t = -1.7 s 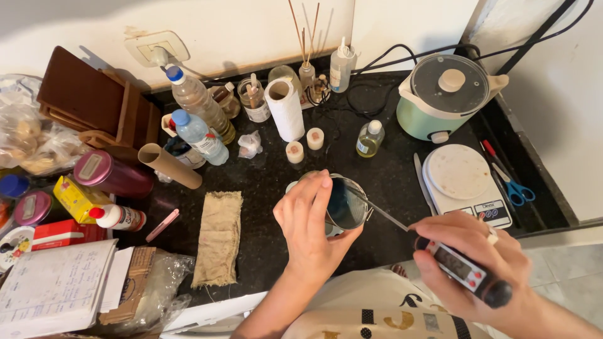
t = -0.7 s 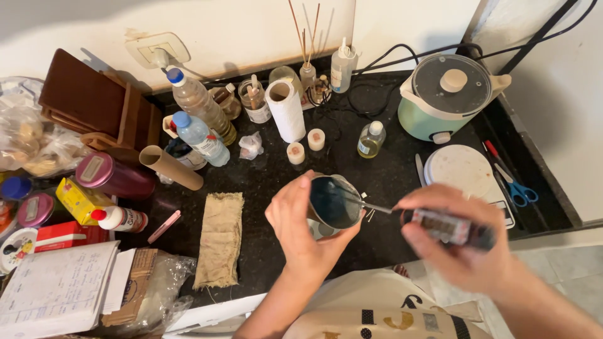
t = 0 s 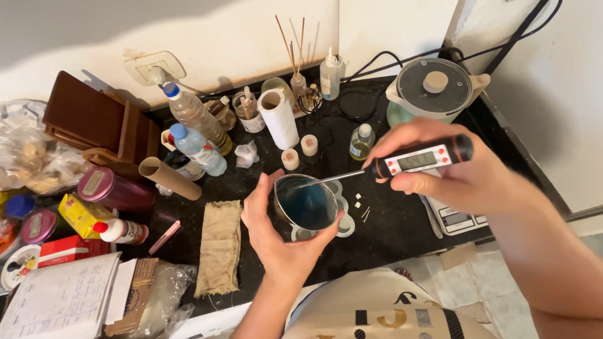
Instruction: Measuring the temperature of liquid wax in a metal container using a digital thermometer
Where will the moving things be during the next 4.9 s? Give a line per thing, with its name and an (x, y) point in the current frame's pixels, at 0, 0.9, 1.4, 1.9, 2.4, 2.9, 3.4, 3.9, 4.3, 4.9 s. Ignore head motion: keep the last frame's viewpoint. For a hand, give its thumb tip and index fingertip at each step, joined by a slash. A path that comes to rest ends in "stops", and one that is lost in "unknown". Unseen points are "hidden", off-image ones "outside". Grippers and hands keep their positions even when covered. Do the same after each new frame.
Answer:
metal pouring cup with blue wax: (304, 202) (315, 211) (318, 212) (317, 211) (317, 212) (319, 210) (314, 205) (318, 206) (316, 208) (324, 210)
digital probe thermometer: (403, 162) (398, 264) (377, 292) (378, 292) (395, 273) (397, 254) (426, 276) (396, 283) (419, 288) (417, 276)
left hand: (337, 211)/(262, 176) (348, 213)/(286, 206) (349, 220)/(282, 210) (346, 218)/(284, 209) (347, 217)/(289, 208) (347, 213)/(289, 203) (347, 225)/(266, 200) (352, 223)/(274, 196) (350, 222)/(274, 195) (354, 225)/(283, 191)
right hand: (392, 182)/(374, 158) (376, 271)/(391, 243) (349, 299)/(369, 270) (352, 294)/(371, 272) (370, 279)/(384, 256) (373, 258)/(386, 236) (400, 275)/(413, 250) (370, 290)/(382, 261) (390, 296)/(404, 265) (387, 280)/(399, 254)

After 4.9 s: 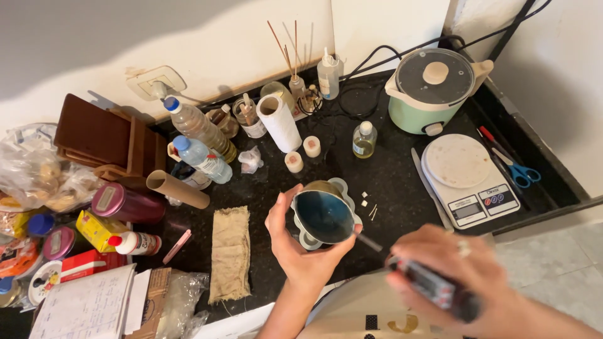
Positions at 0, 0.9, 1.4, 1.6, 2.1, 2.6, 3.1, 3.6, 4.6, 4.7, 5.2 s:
metal pouring cup with blue wax: (323, 213) (324, 209) (332, 206) (332, 205) (333, 205) (354, 197) (366, 199) (362, 214) stops
digital probe thermometer: (416, 276) (504, 241) (407, 238) (403, 244) (415, 245) (447, 191) (447, 144) (436, 143) (433, 150) (436, 155) (432, 160)
left hand: (355, 225)/(280, 197) (356, 224)/(282, 181) (353, 209)/(306, 193) (354, 209)/(307, 191) (355, 211)/(306, 189) (374, 210)/(336, 169) (391, 221)/(350, 158) (386, 239)/(344, 167) (381, 246)/(349, 170) stops
right hand: (387, 281)/(396, 254) (495, 256)/(495, 212) (385, 251)/(392, 230) (384, 253)/(393, 231) (395, 256)/(402, 231) (426, 202)/(431, 178) (439, 164)/(429, 150) (430, 162)/(416, 153) (428, 168)/(415, 154) (430, 176)/(418, 164) (428, 186)/(415, 170)

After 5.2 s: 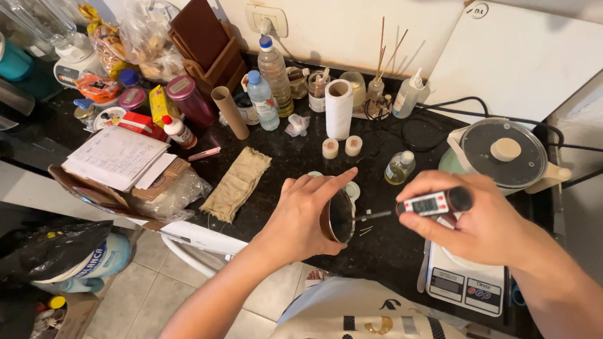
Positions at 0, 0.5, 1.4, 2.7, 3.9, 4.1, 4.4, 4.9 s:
metal pouring cup with blue wax: (338, 216) (337, 211) (332, 213) (332, 221) (329, 222) stops
digital probe thermometer: (420, 205) (427, 196) (371, 217) (387, 258) (395, 241) (395, 242) (386, 256) (404, 237)
left hand: (341, 250)/(353, 172) (341, 244)/(348, 167) (355, 237)/(308, 174) (351, 253)/(306, 186) (347, 256)/(300, 185) stops
right hand: (403, 223)/(401, 204) (407, 210)/(406, 193) (353, 226)/(356, 210) (362, 268)/(365, 248) (368, 254)/(372, 226) (368, 252)/(371, 221) (362, 268)/(366, 240) (376, 248)/(382, 221)

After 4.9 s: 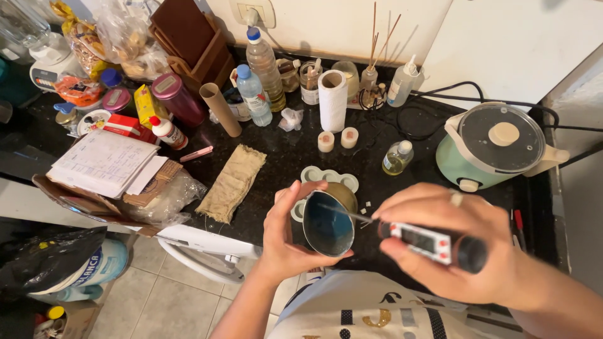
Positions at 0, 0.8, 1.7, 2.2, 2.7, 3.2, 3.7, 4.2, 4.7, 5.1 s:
metal pouring cup with blue wax: (329, 219) (338, 225) (342, 226) (328, 202) (329, 200) (328, 201) (330, 200) (330, 201) (326, 201) (359, 205)
digital probe thermometer: (413, 236) (412, 266) (413, 272) (399, 233) (400, 213) (400, 209) (402, 214) (402, 215) (410, 212) (433, 210)
left hand: (350, 253)/(298, 183) (353, 250)/(331, 201) (355, 246)/(346, 197) (343, 204)/(309, 185) (339, 199)/(311, 183) (338, 200)/(311, 184) (342, 203)/(313, 184) (340, 199)/(313, 184) (344, 206)/(304, 185) (383, 224)/(336, 171)
right hand: (384, 248)/(389, 220) (389, 272)/(389, 250) (383, 280)/(391, 255) (378, 237)/(384, 219) (383, 216)/(385, 202) (388, 211)/(386, 201) (389, 217)/(389, 207) (388, 218)/(387, 207) (399, 223)/(394, 205) (412, 214)/(419, 201)

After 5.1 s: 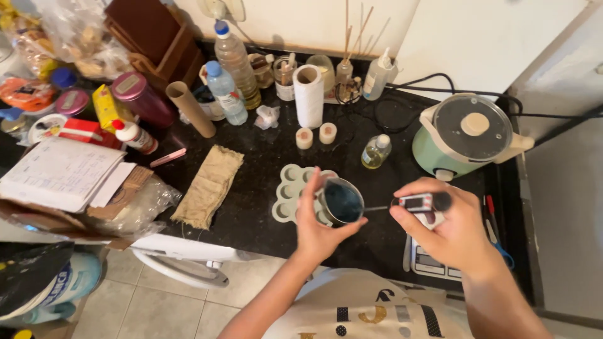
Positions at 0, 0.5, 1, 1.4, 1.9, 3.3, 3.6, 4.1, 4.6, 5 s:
metal pouring cup with blue wax: (340, 202) (381, 220) (382, 222) (382, 222) (382, 222) (381, 220) (390, 220) (393, 233) (386, 222) (378, 221)
digital probe thermometer: (413, 203) (396, 175) (390, 175) stops
beige cloth rag: (207, 186) (207, 186) (207, 186) (207, 186) (217, 198) (244, 235) (338, 252) (364, 240) (305, 241) (231, 185)
left hand: (364, 220)/(316, 169) (395, 244)/(372, 185) (369, 248)/(338, 198) (234, 208)/(219, 191) (246, 229)/(232, 213) (245, 232)/(238, 238) (318, 247)/(323, 244) (361, 223)/(371, 221) (287, 240)/(289, 236) (247, 212)/(236, 208)
right hand: (393, 209)/(399, 195) (390, 179)/(386, 167) (401, 181)/(405, 168) (417, 168)/(412, 175) (228, 202)/(229, 203) (371, 240)/(388, 205) (382, 238)/(397, 202) (382, 252)/(398, 211) (374, 238)/(396, 207) (362, 239)/(402, 207)

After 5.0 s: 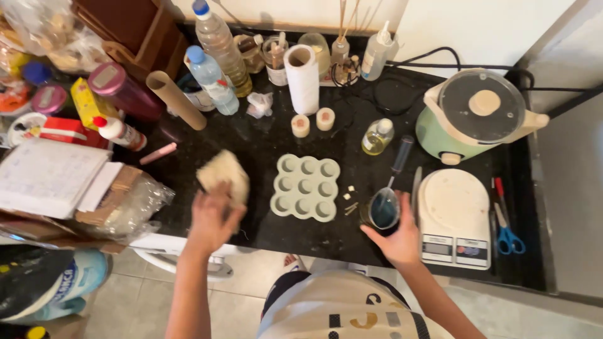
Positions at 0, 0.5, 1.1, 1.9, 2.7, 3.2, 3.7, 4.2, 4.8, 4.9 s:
metal pouring cup with blue wax: (381, 210) (380, 209) (380, 209) (383, 211) (367, 205) (338, 203) (333, 212) stops
digital probe thermometer: (399, 163) (399, 163) (399, 163) (413, 174) (441, 222) (425, 218) (416, 242) (415, 244) (416, 235) (414, 240)
beige cloth rag: (224, 180) (229, 197) stops
left hand: (243, 207)/(231, 203) (244, 225)/(216, 174) (243, 225)/(221, 172) (392, 240)/(371, 175) (374, 217)/(343, 178) (346, 207)/(307, 192) (343, 216)/(303, 209) stops
right hand: (365, 229)/(406, 194) (227, 208)/(218, 185) (248, 241)/(247, 237) (403, 183)/(407, 177) (432, 229)/(433, 213) (418, 227)/(420, 207) (408, 250)/(411, 234) (407, 252)/(410, 236) (409, 243)/(411, 229) (406, 248)/(408, 234)

